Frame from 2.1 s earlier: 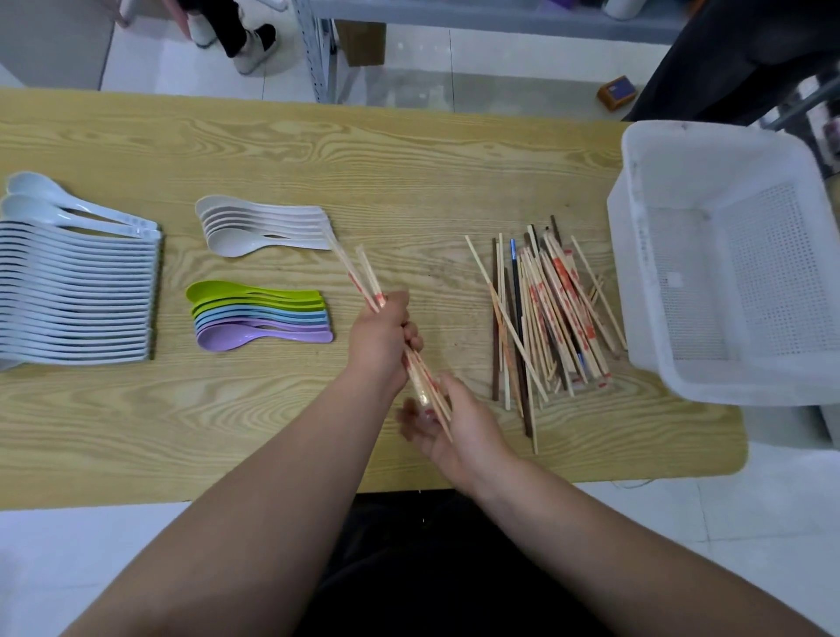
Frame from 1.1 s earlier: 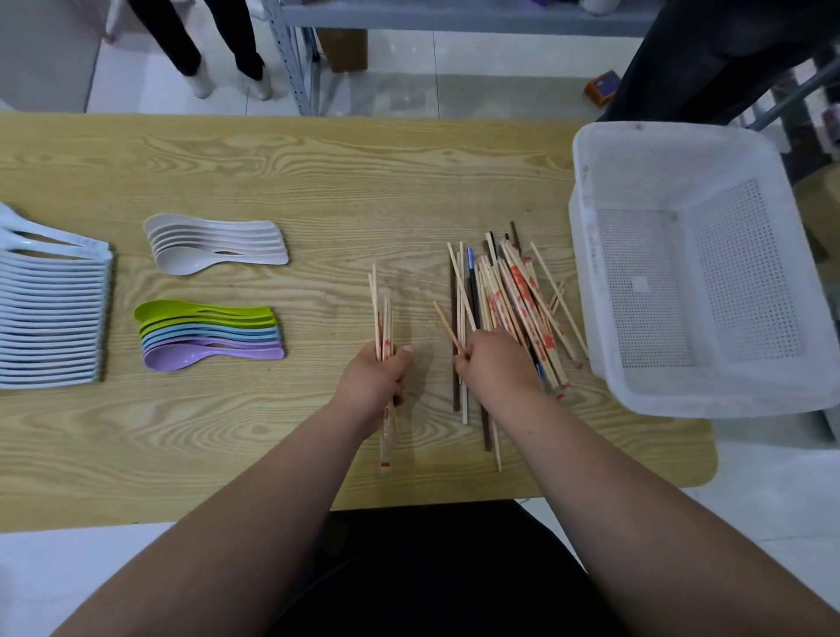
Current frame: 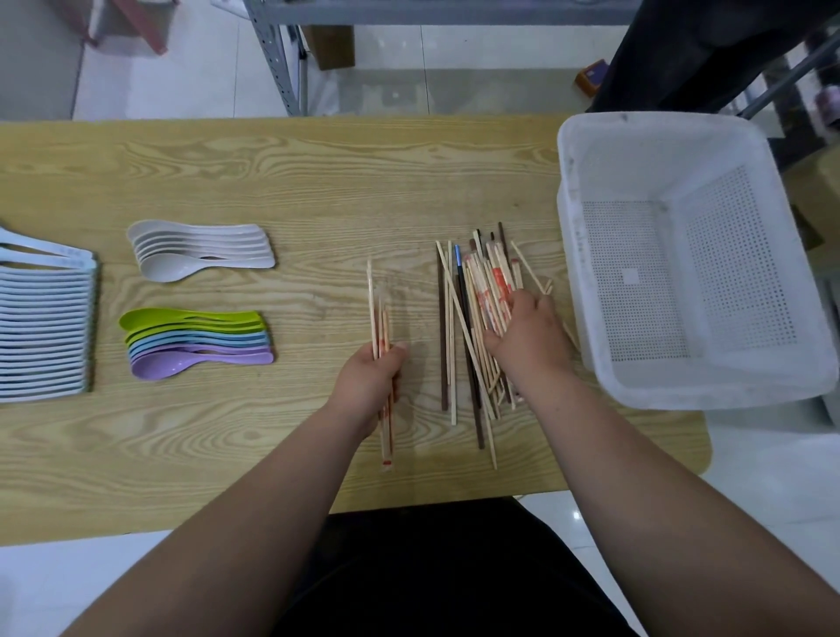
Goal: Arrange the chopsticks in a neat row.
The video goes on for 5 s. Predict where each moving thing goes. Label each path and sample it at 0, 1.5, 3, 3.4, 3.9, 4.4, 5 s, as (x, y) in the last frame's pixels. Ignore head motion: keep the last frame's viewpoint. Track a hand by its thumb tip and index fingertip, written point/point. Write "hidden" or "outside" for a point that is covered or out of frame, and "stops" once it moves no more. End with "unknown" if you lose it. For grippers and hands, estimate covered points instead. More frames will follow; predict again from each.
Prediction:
bundle of wrapped wooden chopsticks: (383, 368) (337, 375) (397, 369) (394, 380) (387, 389) (386, 388) (400, 368)
left hand: (402, 344)/(399, 358) (356, 344)/(351, 345) (420, 342)/(411, 348) (421, 355)/(408, 364) (409, 365)/(395, 371) (409, 363)/(396, 369) (432, 355)/(413, 335)
right hand: (488, 332)/(513, 297) (333, 407)/(350, 358) (506, 338)/(528, 311) (539, 328)/(555, 312) (524, 314)/(529, 310) (521, 319)/(520, 315) (418, 343)/(412, 337)

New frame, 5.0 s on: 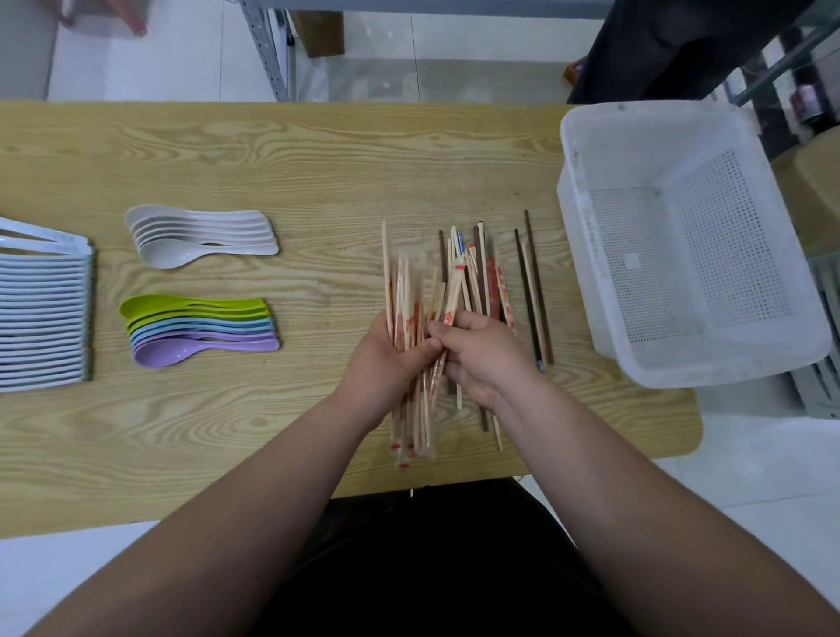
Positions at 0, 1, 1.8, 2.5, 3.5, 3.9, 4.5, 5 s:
bundle of wrapped wooden chopsticks: (409, 352) (397, 356) (396, 358) (384, 357) (398, 356) (411, 347) (394, 351) (390, 353)
left hand: (442, 339)/(422, 320) (423, 345)/(414, 337) (423, 348)/(417, 341) (412, 343)/(403, 335) (425, 343)/(414, 337) (440, 331)/(432, 331) (421, 337)/(409, 336) (416, 340)/(404, 338)
right hand: (426, 328)/(421, 322) (509, 322)/(508, 316) (549, 323)/(554, 307) (535, 323)/(541, 319) (504, 324)/(506, 325) (436, 355)/(439, 354) (508, 316)/(517, 316) (476, 334)/(494, 310)

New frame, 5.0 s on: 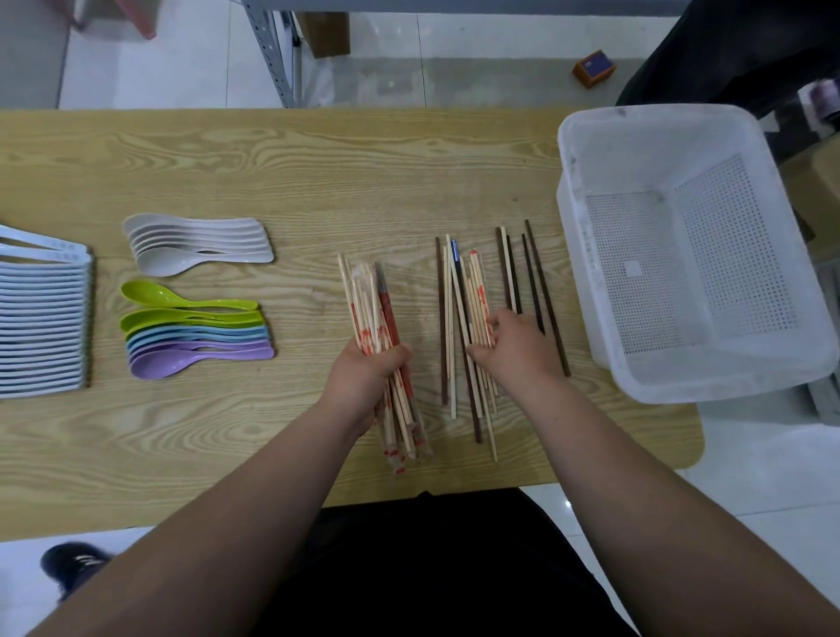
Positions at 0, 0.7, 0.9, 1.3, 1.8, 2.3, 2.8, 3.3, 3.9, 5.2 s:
bundle of wrapped wooden chopsticks: (382, 363) (376, 366) (374, 367) (365, 371) (368, 375) (354, 385) (372, 378) (380, 370) (376, 364) (343, 364)
left hand: (409, 350)/(396, 348) (404, 352)/(391, 349) (402, 351)/(389, 349) (393, 356)/(382, 348) (398, 362)/(385, 355) (379, 370)/(368, 364) (398, 361)/(384, 357) (404, 356)/(391, 353) (404, 348)/(395, 347) (371, 349)/(358, 344)
right hand: (471, 343)/(490, 319) (479, 343)/(492, 338) (482, 344)/(486, 343) (489, 347)/(489, 347) (375, 389)/(384, 387) (484, 359)/(484, 347) (483, 354)/(493, 359) (517, 326)/(521, 328) (398, 358)/(406, 356) (454, 324)/(455, 327)

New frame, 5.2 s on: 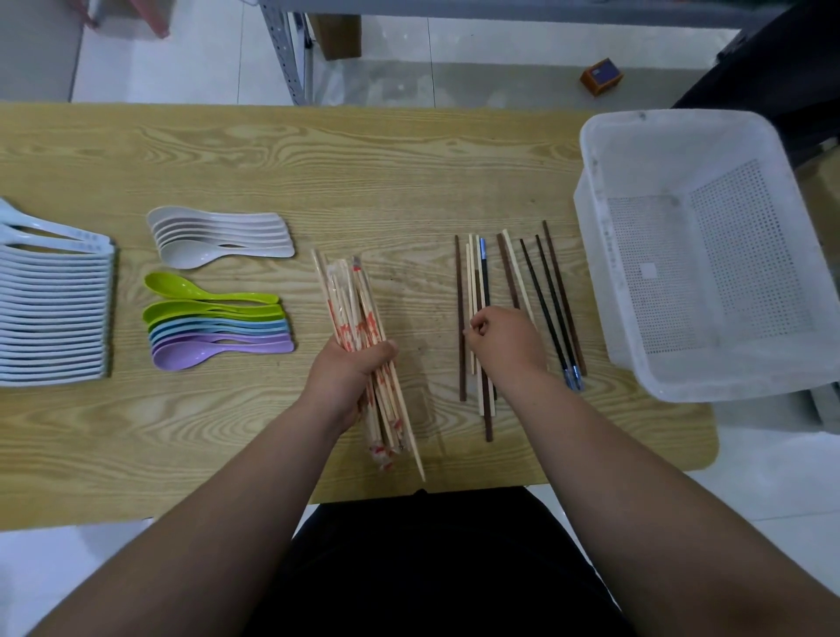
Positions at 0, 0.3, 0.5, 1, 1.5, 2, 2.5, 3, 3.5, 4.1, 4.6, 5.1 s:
bundle of wrapped wooden chopsticks: (365, 359) (365, 360) (361, 360) (351, 347) (374, 279) (405, 284) (404, 277) (412, 266) (424, 284) (396, 345) stops
bunch of dark and pale unwrapped chopsticks: (514, 318) (514, 318) (514, 318) (514, 318) (514, 318) (514, 318) (514, 318) (514, 318) (514, 318) (512, 319) (513, 322) (465, 331)
left hand: (393, 344)/(380, 339) (392, 345)/(379, 339) (389, 346)/(377, 341) (376, 333)/(364, 331) (409, 308)/(385, 289) (437, 307)/(413, 267) (434, 318)/(414, 288) (435, 310)/(419, 287) (447, 327)/(439, 289) (423, 348)/(410, 343) (421, 344)/(409, 341) (417, 342)/(408, 337)
right hand: (473, 322)/(474, 325) (481, 325)/(485, 335) (479, 332)/(485, 337) (382, 365)/(390, 372) (370, 278)/(403, 202) (374, 247)/(391, 239) (383, 231)/(391, 217) (387, 217)/(407, 196) (414, 230)/(426, 214) (495, 321)/(550, 288) (510, 312)/(563, 290) (446, 326)/(484, 304)

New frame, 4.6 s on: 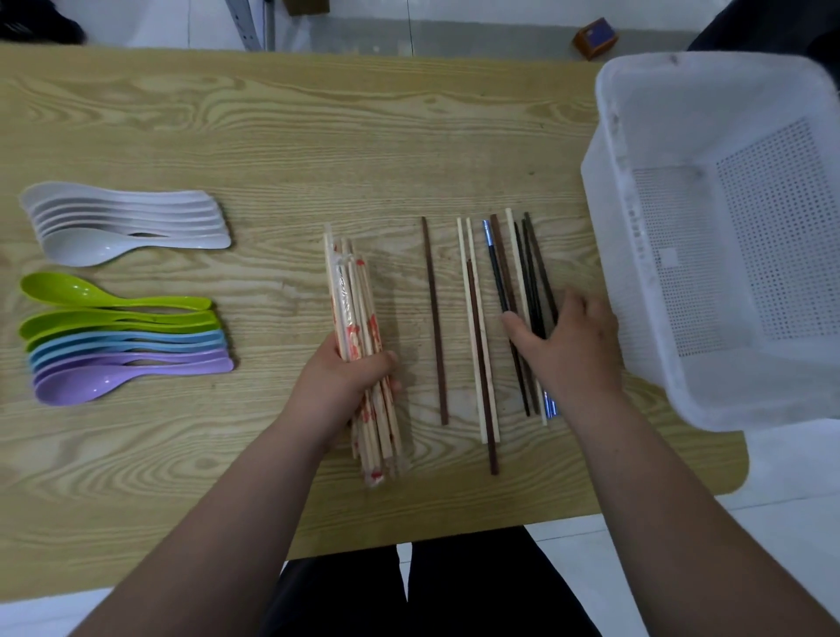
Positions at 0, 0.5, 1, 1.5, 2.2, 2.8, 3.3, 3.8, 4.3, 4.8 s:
bundle of wrapped wooden chopsticks: (364, 357) (355, 359) (342, 368) (338, 370) (391, 349) (431, 256) (442, 237) (469, 234) (467, 218) (451, 254)
bunch of dark and pale unwrapped chopsticks: (509, 326) (449, 338) (443, 345) (442, 330) (435, 339) (464, 221) (481, 198) (526, 189) (512, 171) (473, 213)
left hand: (395, 359)/(381, 352) (389, 357)/(379, 349) (376, 365)/(362, 355) (369, 371)/(358, 357) (442, 353)/(428, 327) (476, 300)/(453, 260) (483, 286)/(460, 241) (492, 266)/(470, 194) (479, 284)/(451, 242) (469, 307)/(428, 263)
right hand: (506, 314)/(569, 283) (427, 331)/(474, 303) (437, 329)/(458, 307) (439, 335)/(455, 310) (414, 301)/(411, 289) (451, 214)/(414, 192) (456, 209)/(425, 176) (436, 206)/(472, 151) (441, 181)/(464, 167) (434, 204)/(446, 194)

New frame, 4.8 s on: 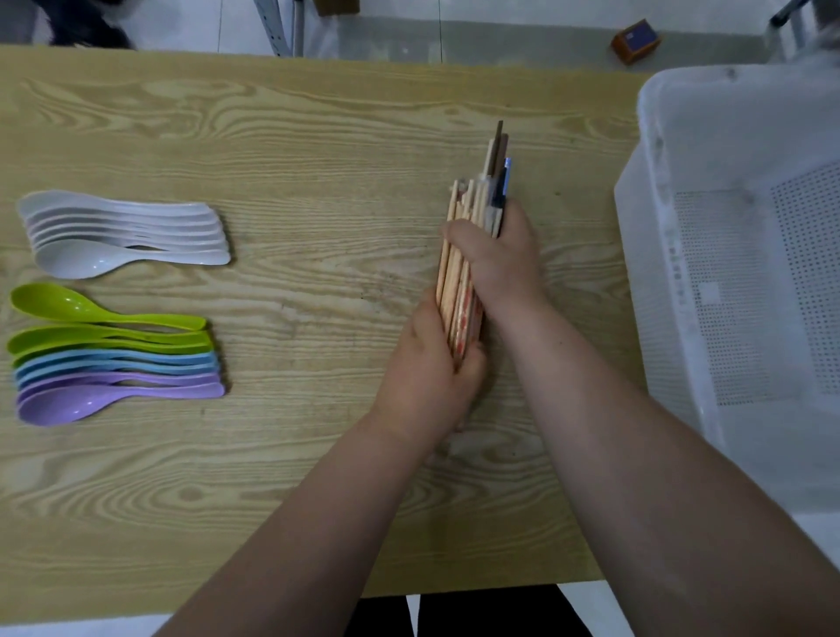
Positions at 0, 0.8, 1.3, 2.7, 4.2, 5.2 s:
bundle of wrapped wooden chopsticks: (463, 282) (441, 298) (443, 300) (444, 303) (459, 291) (459, 291)
bunch of dark and pale unwrapped chopsticks: (488, 243) (474, 279) (473, 284) (483, 280) (482, 270) (482, 270)
stack of white spoons: (122, 232) (122, 232) (122, 232) (122, 232) (122, 232) (206, 232)
left hand: (479, 343)/(438, 289) (444, 345)/(429, 282) (459, 423)/(444, 318) (457, 398)/(419, 305) (274, 410)/(268, 354) (177, 250)/(185, 216)
right hand: (447, 227)/(461, 216) (486, 344)/(477, 300) (467, 413)/(481, 328) (468, 412)/(499, 320) (324, 403)/(322, 344) (231, 250)/(253, 209)

